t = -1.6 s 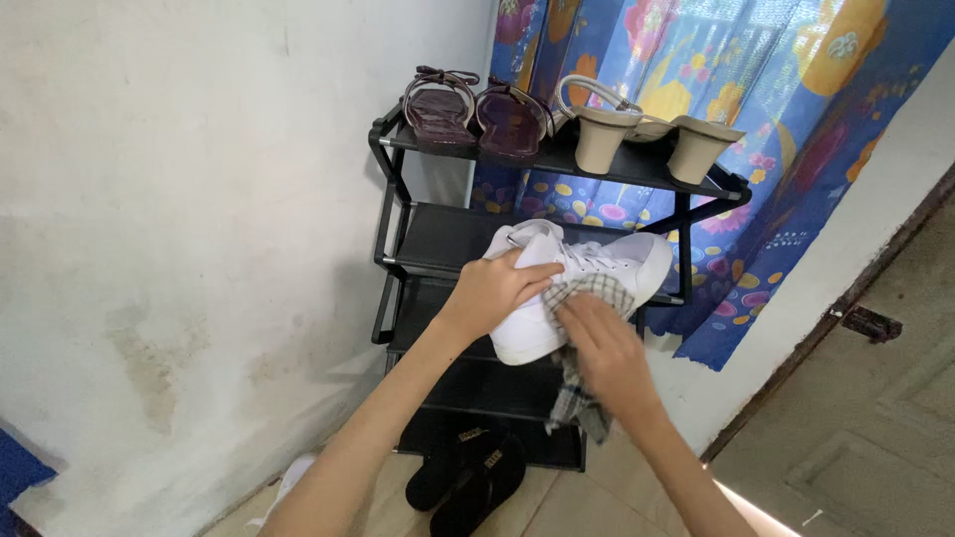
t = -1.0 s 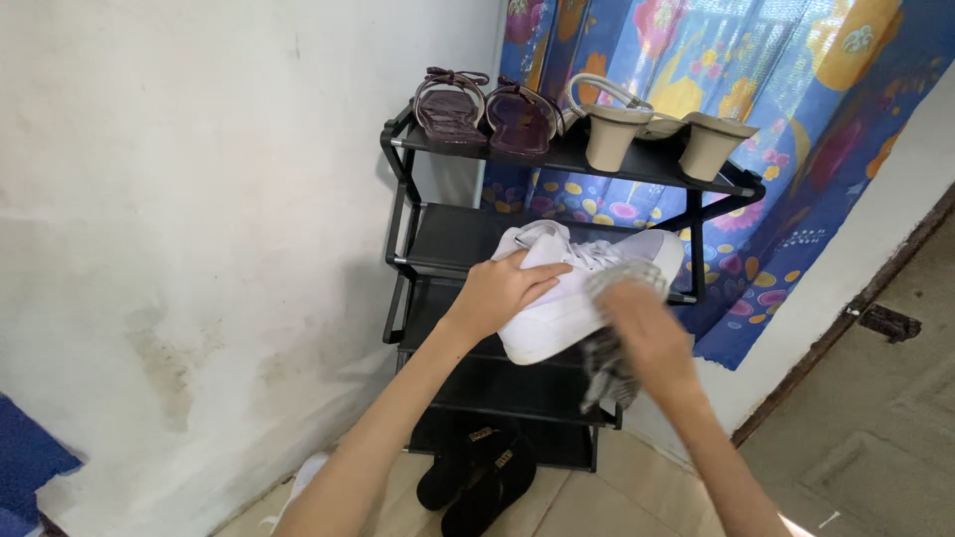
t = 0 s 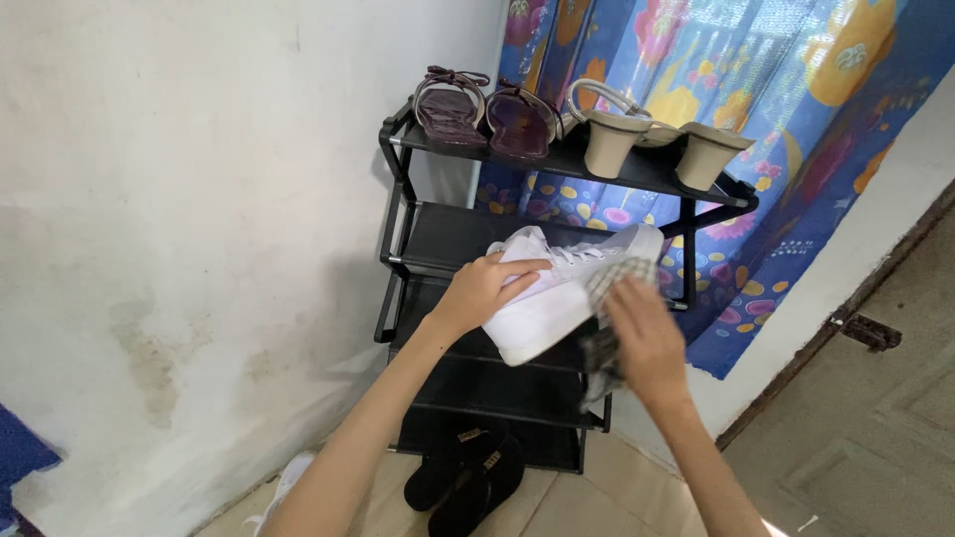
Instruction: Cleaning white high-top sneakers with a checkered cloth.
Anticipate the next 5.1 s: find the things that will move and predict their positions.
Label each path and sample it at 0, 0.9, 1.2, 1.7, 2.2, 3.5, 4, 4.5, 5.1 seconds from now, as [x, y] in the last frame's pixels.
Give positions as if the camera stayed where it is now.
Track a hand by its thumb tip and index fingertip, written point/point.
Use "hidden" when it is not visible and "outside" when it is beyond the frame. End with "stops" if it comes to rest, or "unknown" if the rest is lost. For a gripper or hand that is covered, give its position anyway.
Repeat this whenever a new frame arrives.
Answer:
checkered cloth: [612, 313] [568, 360] [662, 313] [648, 336] [561, 365] [737, 299] [583, 345] [602, 318] [601, 318]
left hand: [535, 279]/[545, 265] [553, 299]/[567, 270] [551, 312]/[578, 286] [550, 310]/[569, 282] [546, 302]/[563, 275] [544, 304]/[559, 277] [528, 313]/[561, 276] [533, 306]/[550, 274] [537, 302]/[549, 273]
right hand: [617, 324]/[601, 298] [585, 350]/[567, 313] [670, 322]/[657, 291] [685, 302]/[683, 264] [587, 374]/[573, 326] [806, 289]/[775, 271] [533, 369]/[549, 318] [592, 345]/[577, 303] [591, 335]/[575, 308]

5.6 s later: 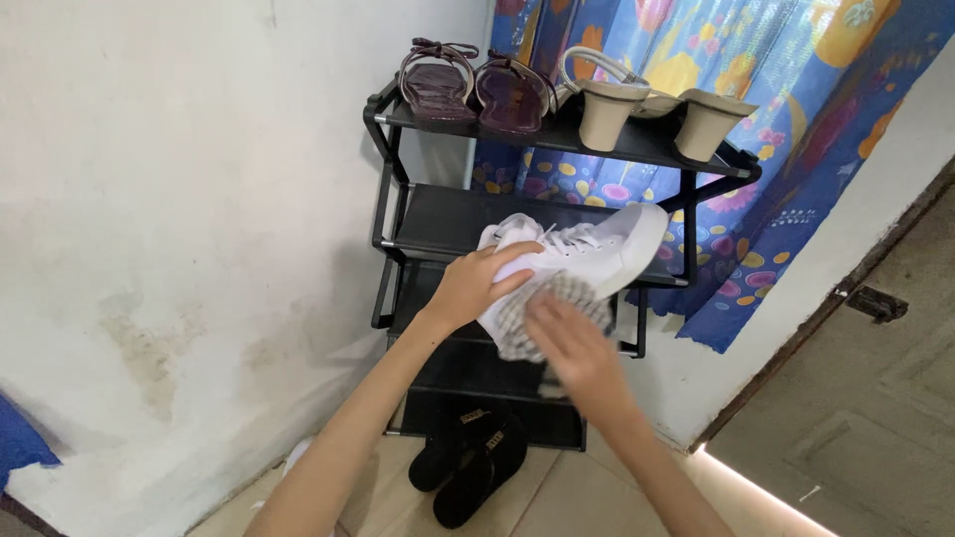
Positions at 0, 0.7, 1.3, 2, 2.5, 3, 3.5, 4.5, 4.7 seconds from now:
white high-top sneaker: [567, 265] [547, 280] [547, 281] [548, 267] [548, 278] [559, 280] [586, 281] [571, 293] [576, 310]
checkered cloth: [549, 321] [588, 274] [598, 270] [575, 293] [585, 262] [602, 289] [545, 334] [606, 311] [655, 331]
left hand: [530, 276]/[538, 246] [529, 280]/[537, 250] [527, 280]/[535, 249] [522, 282]/[532, 251] [525, 280]/[533, 251] [525, 304]/[534, 272] [533, 295]/[550, 273] [561, 282]/[556, 216] [576, 319]/[611, 264]
right hand: [552, 346]/[530, 315] [595, 298]/[582, 270] [597, 295]/[585, 263] [564, 317]/[549, 287] [596, 290]/[584, 256] [612, 303]/[601, 278] [561, 338]/[535, 295] [631, 320]/[612, 281] [690, 312]/[671, 259]

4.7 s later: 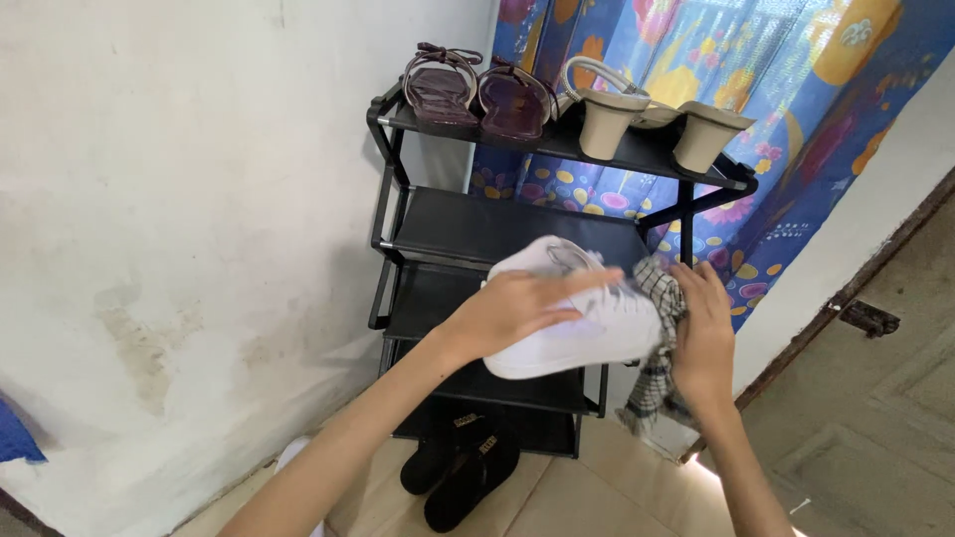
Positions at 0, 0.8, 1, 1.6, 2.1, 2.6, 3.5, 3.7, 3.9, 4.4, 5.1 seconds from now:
white high-top sneaker: [579, 316] [524, 241] [487, 223] [446, 212] [450, 216] [550, 197] [578, 209] stops
white high-top sneaker: [291, 459] [291, 459] [291, 459] [291, 459] [291, 459] [291, 459] [291, 459] [291, 459] [310, 501] [330, 494] [818, 527]
checkered cloth: [657, 340] [670, 348] [661, 356] [639, 370] [634, 372] [629, 372] [601, 406] [594, 409] [583, 416] [588, 416] [592, 460]
left hand: [579, 326]/[615, 272] [525, 245]/[512, 194] [502, 222]/[503, 178] [466, 198]/[466, 155] [449, 239]/[458, 190] [555, 248]/[577, 196] [466, 406]/[485, 399] [375, 478]/[399, 438] outside/[324, 506] [359, 515]/[370, 504] [492, 352]/[510, 359]
right hand: [692, 322]/[674, 269] [722, 335]/[711, 287] [711, 343]/[696, 296] [685, 351]/[667, 308] [675, 353]/[656, 313] [670, 352]/[649, 315] [629, 382]/[605, 348] [619, 385]/[595, 351] [604, 390]/[583, 359] [607, 392]/[586, 361] [542, 419]/[522, 362]

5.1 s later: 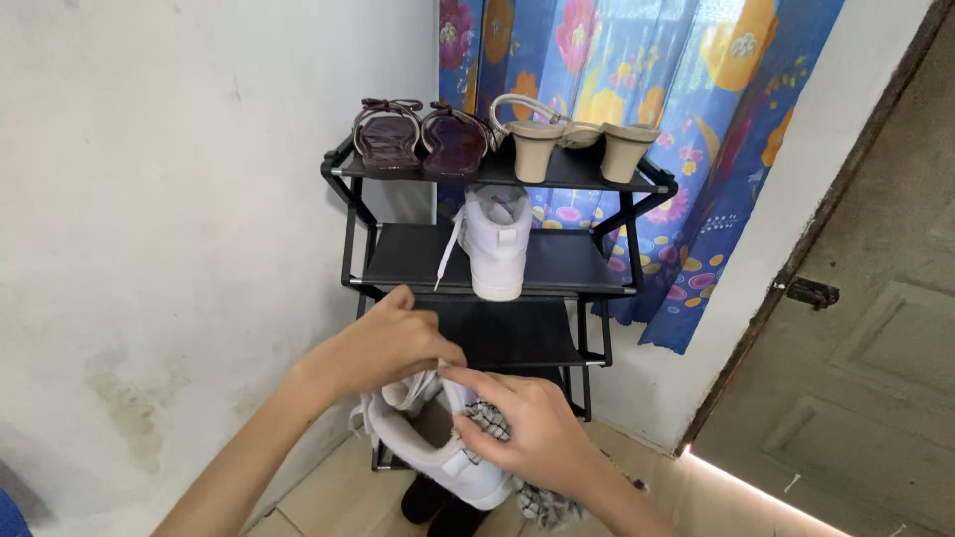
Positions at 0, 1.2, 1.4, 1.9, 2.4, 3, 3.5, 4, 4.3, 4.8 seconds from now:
white high-top sneaker: [433, 436] [405, 324] [376, 304] [346, 267] [370, 262] [411, 252] [417, 246] [415, 246] [411, 245] [388, 242]
checkered cloth: [515, 455] [475, 406] [448, 390] [431, 354] [443, 346] [481, 330] [514, 349] [522, 334] [555, 285] [536, 337]
left hand: [432, 369]/[450, 374] [423, 304]/[432, 281] [399, 332]/[408, 309] [408, 330]/[414, 294] [420, 324]/[427, 287] [454, 297]/[458, 275] [449, 261]/[441, 232] [453, 264]/[446, 236] [451, 266]/[444, 237] [443, 268]/[436, 241]
right hand: [467, 423]/[446, 373] [437, 393]/[470, 358] [414, 367]/[447, 335] [403, 326]/[430, 295] [412, 314]/[440, 288] [451, 296]/[474, 270] [545, 264]/[544, 246] [541, 265]/[543, 259] [559, 235]/[585, 233] [573, 247]/[585, 248]

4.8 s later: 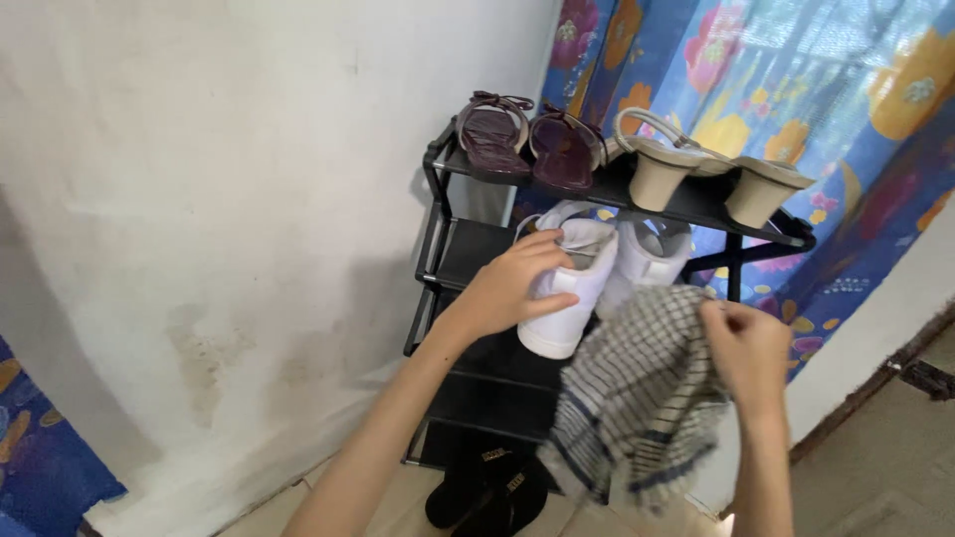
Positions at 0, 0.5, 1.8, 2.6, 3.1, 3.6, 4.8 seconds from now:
white high-top sneaker: [569, 283] [559, 271] [549, 270] [544, 278] [543, 279] [553, 279] [575, 274]
checkered cloth: [642, 391] [648, 392] [533, 345] [580, 348] [580, 337] [588, 342] [589, 347]
left hand: [572, 303]/[567, 272] [561, 289]/[543, 258] [529, 273]/[512, 255] [527, 278]/[515, 257] [514, 278]/[505, 262] [533, 278]/[526, 260] [533, 250]/[537, 241]
right hand: [707, 303]/[716, 305] [723, 318]/[708, 328] [532, 367]/[529, 353] [596, 332]/[592, 295] [596, 319]/[592, 292] [615, 319]/[610, 284] [600, 343]/[581, 307]

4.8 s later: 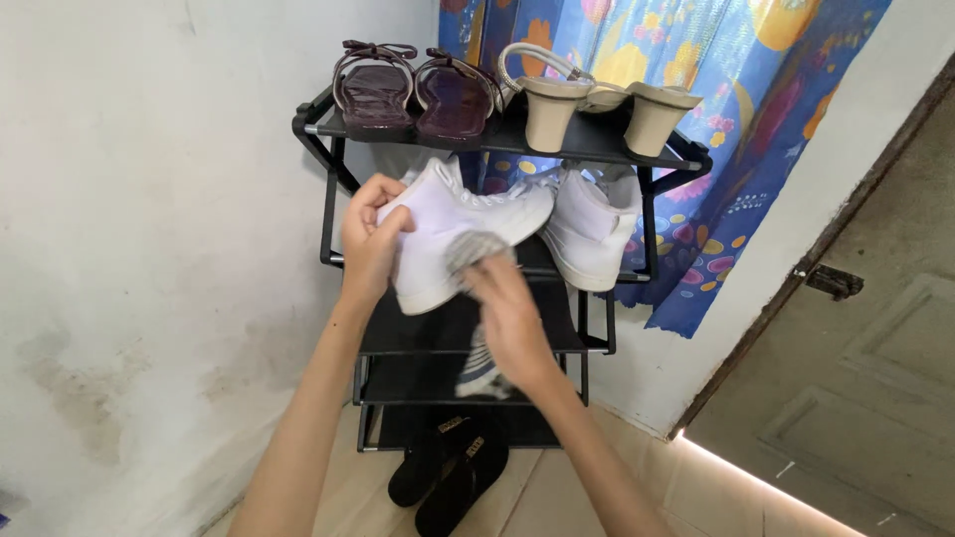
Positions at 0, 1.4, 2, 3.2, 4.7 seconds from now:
white high-top sneaker: [455, 233] [436, 247] [436, 249] [446, 244] [448, 258]
checkered cloth: [482, 306] [499, 294] [503, 287] [444, 309] [496, 318]
left hand: [406, 215]/[407, 204] [382, 217]/[374, 218] [398, 221]/[383, 214] [428, 224]/[408, 203] [452, 229]/[427, 202]
right hand: [494, 300]/[467, 267] [500, 280]/[490, 243] [504, 288]/[492, 256] [442, 320]/[420, 285] [513, 292]/[505, 251]

